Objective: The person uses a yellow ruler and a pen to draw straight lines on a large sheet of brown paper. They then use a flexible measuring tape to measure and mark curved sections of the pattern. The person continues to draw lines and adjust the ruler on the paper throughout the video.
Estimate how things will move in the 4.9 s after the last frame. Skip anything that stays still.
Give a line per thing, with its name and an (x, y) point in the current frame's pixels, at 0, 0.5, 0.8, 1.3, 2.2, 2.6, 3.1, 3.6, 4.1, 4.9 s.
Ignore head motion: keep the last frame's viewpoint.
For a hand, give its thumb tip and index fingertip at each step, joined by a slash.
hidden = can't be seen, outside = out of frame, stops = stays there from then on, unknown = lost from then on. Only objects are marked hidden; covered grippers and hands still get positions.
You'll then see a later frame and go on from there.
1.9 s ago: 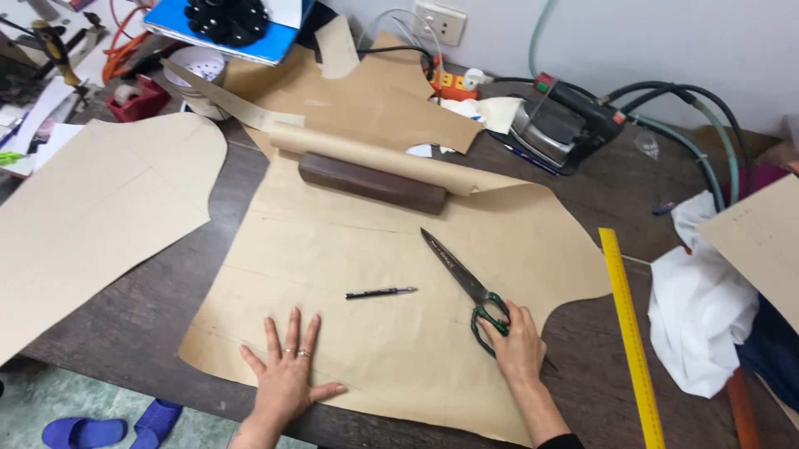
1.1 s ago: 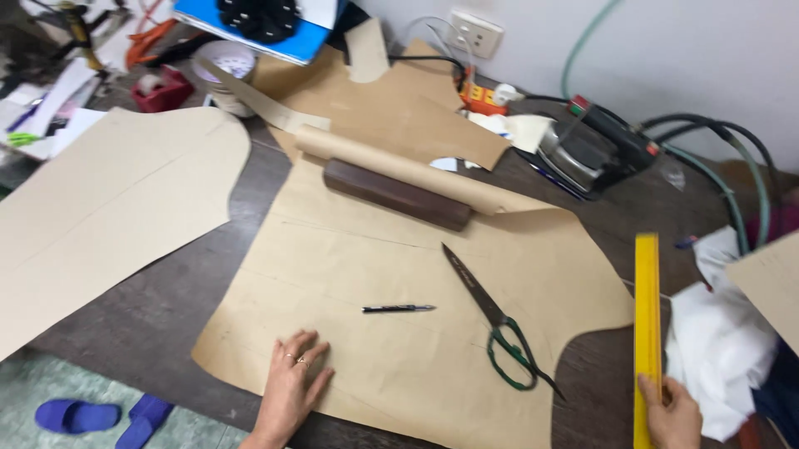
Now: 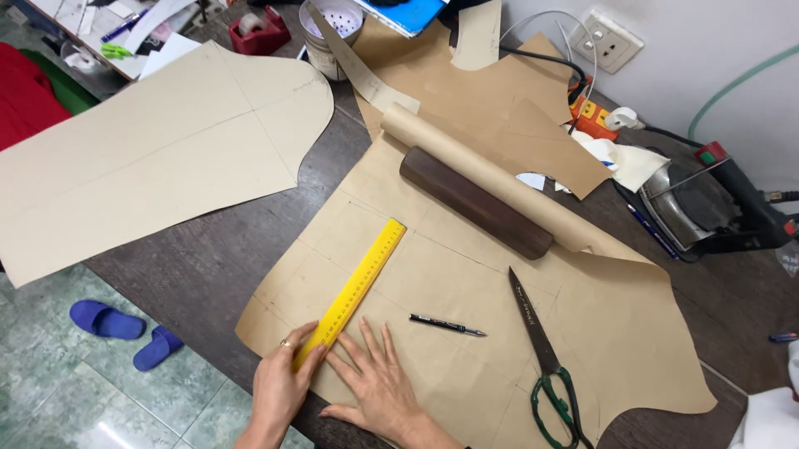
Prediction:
yellow ruler: (327, 329) (338, 332) (338, 331) (338, 330) (338, 328) (339, 328) (338, 332) (338, 340) (338, 333) (343, 324)
right hand: (317, 412)/(322, 348) (336, 385)/(350, 359) (337, 380)/(349, 359) (340, 377)/(348, 360) (342, 374)/(350, 359) (344, 374)/(351, 359) (346, 372)/(351, 362) (352, 377)/(352, 368) (357, 372)/(353, 367) (357, 367)/(353, 364)

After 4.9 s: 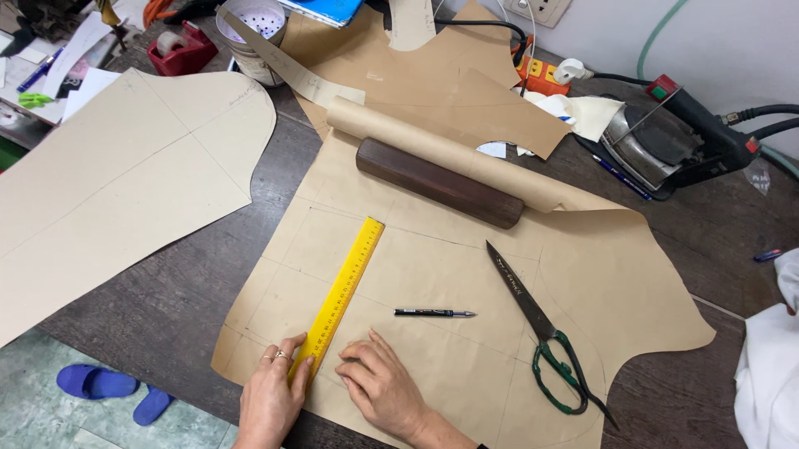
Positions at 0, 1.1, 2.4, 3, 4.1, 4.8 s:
yellow ruler: (321, 334) (323, 331) (324, 331) (324, 331) (325, 333) (336, 345)
right hand: (344, 376)/(340, 373) (344, 372)/(340, 370) (345, 373)/(341, 370) (345, 373)/(341, 370) (484, 328)/(481, 329) (481, 327)/(480, 333)

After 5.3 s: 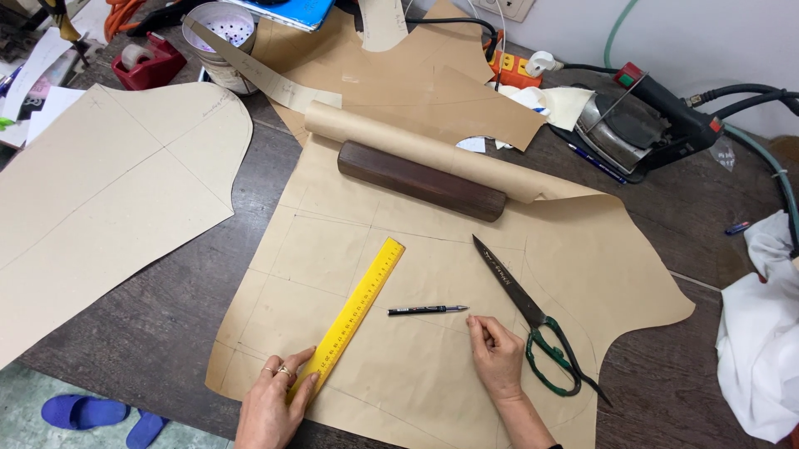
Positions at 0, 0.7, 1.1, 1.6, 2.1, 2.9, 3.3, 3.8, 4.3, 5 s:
yellow ruler: (328, 350) (328, 349) (328, 348) (328, 348) (328, 347) (327, 345) (342, 327) (324, 307) (308, 317) (303, 321)
left hand: (314, 376)/(312, 349) (313, 375)/(311, 348) (314, 376)/(311, 348) (314, 375)/(310, 348) (313, 376)/(311, 348) (312, 370)/(315, 351) (325, 351)/(322, 325) (308, 338)/(308, 312) (296, 351)/(287, 318) (302, 355)/(285, 333)
right hand: (470, 320)/(470, 326) (469, 319)/(469, 325) (468, 320)/(469, 327) (468, 319)/(469, 323) (469, 319)/(468, 323) (471, 319)/(471, 326) (502, 335)/(498, 333) (555, 364)/(557, 327) (549, 365)/(555, 322) (464, 330)/(465, 308)

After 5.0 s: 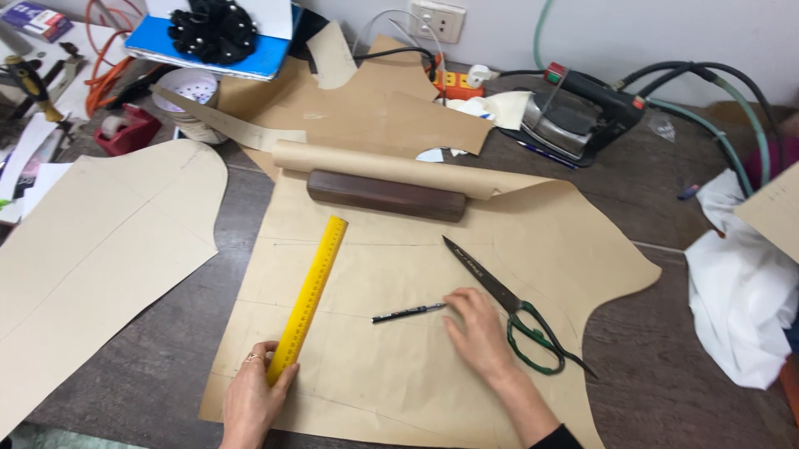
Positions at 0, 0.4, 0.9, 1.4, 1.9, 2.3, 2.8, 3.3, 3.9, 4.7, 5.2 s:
yellow ruler: (293, 334) (255, 329) (242, 351) (266, 382) (271, 370) (240, 374) (229, 394) (245, 375) (138, 277) (302, 341) (381, 386)
black pen: (411, 312) (404, 317) (412, 310) (417, 316) (382, 314) (325, 260) (304, 237) (358, 296) (363, 360) (427, 366) (460, 394)
left hand: (295, 366)/(278, 349) (259, 360)/(234, 343) (248, 392)/(231, 375) (277, 422)/(265, 397) (274, 410)/(268, 388) (247, 397)/(230, 376) (242, 411)/(227, 391) (245, 407)/(231, 408) (167, 327)/(182, 329) (343, 357)/(341, 356) (303, 398)/(292, 382)
right hand: (442, 319)/(441, 298) (410, 322)/(406, 313) (416, 319)/(415, 312) (404, 323)/(391, 314) (366, 321)/(354, 313) (307, 270)/(297, 259) (287, 248)/(277, 239) (338, 305)/(325, 296) (345, 375)/(336, 357) (402, 397)/(401, 355) (449, 414)/(436, 388)

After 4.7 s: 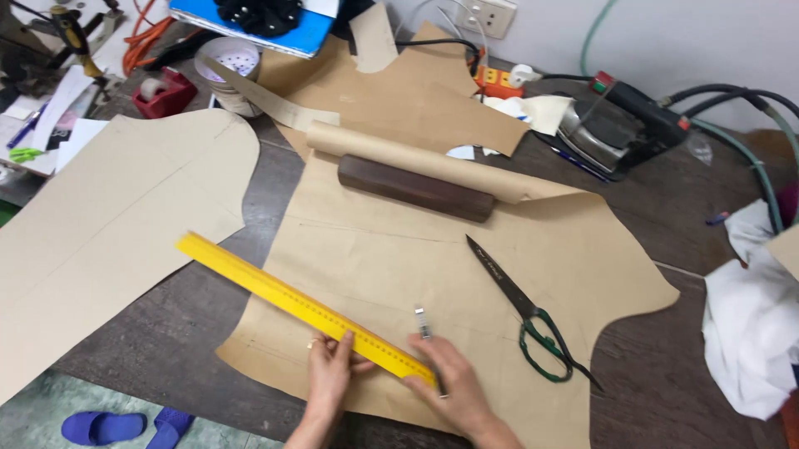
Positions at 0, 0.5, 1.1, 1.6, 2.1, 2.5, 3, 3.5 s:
yellow ruler: (312, 313) (384, 365) (383, 371) (377, 365) (374, 366) stops
black pen: (431, 352) (459, 382) (462, 405) (482, 405) stops
left hand: (349, 333)/(347, 332) (307, 367)/(298, 352) (271, 363)/(279, 324) (268, 358)/(273, 327) (267, 357)/(272, 329) (269, 355)/(272, 329) (267, 352)/(267, 332) (268, 352)/(266, 331)
right hand: (404, 378)/(407, 338) (447, 400)/(437, 373) (441, 412)/(442, 389) (453, 406)/(465, 387) stops

